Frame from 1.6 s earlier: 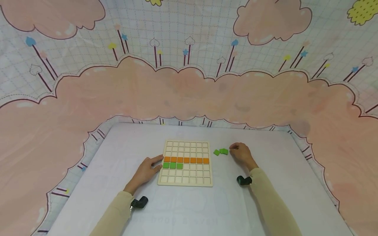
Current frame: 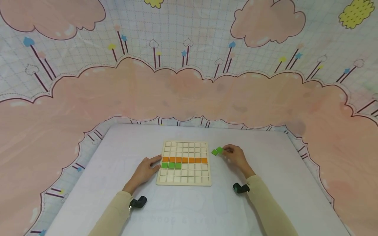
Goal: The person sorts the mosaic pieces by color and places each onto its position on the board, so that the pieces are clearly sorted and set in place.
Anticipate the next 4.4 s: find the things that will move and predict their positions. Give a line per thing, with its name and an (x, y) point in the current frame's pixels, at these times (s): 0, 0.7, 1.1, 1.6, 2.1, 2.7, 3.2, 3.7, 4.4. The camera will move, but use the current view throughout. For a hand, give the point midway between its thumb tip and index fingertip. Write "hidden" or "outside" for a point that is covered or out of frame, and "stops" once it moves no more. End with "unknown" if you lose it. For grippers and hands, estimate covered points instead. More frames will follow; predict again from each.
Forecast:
green square mosaic tile: (223, 151) (211, 154) (203, 156) (195, 159) (188, 164) (185, 166) stops
right hand: (219, 150) (208, 153) (201, 156) (192, 159) (186, 163) (183, 165) (183, 165) (183, 164) (191, 157)

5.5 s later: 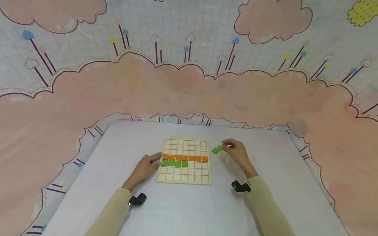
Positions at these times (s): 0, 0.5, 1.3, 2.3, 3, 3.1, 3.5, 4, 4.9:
green square mosaic tile: (220, 148) (220, 148) (220, 147) (223, 149) (224, 149) (224, 150) (223, 151) (219, 152) (207, 159)
right hand: (218, 145) (220, 145) (218, 147) (220, 149) (221, 148) (221, 149) (220, 149) (216, 150) (205, 158)

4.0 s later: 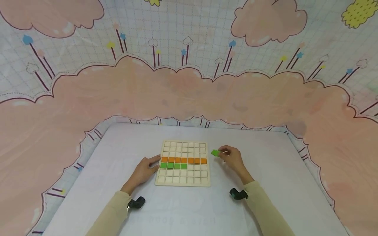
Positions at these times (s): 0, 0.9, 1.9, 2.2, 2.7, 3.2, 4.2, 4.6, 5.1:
green square mosaic tile: (217, 153) (206, 161) (193, 165) (191, 165) stops
right hand: (215, 152) (204, 160) (191, 163) (189, 163) (188, 164) (188, 164) (193, 156) (199, 155) (206, 154)

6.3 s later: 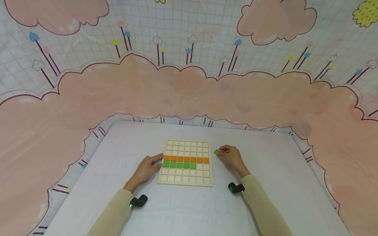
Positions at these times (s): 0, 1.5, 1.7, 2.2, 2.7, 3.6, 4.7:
green square mosaic tile: (217, 152) (219, 152) (218, 154) (217, 154) (213, 156) (203, 163) (200, 165)
right hand: (215, 151) (217, 152) (217, 153) (216, 153) (210, 156) (201, 162) (198, 164)

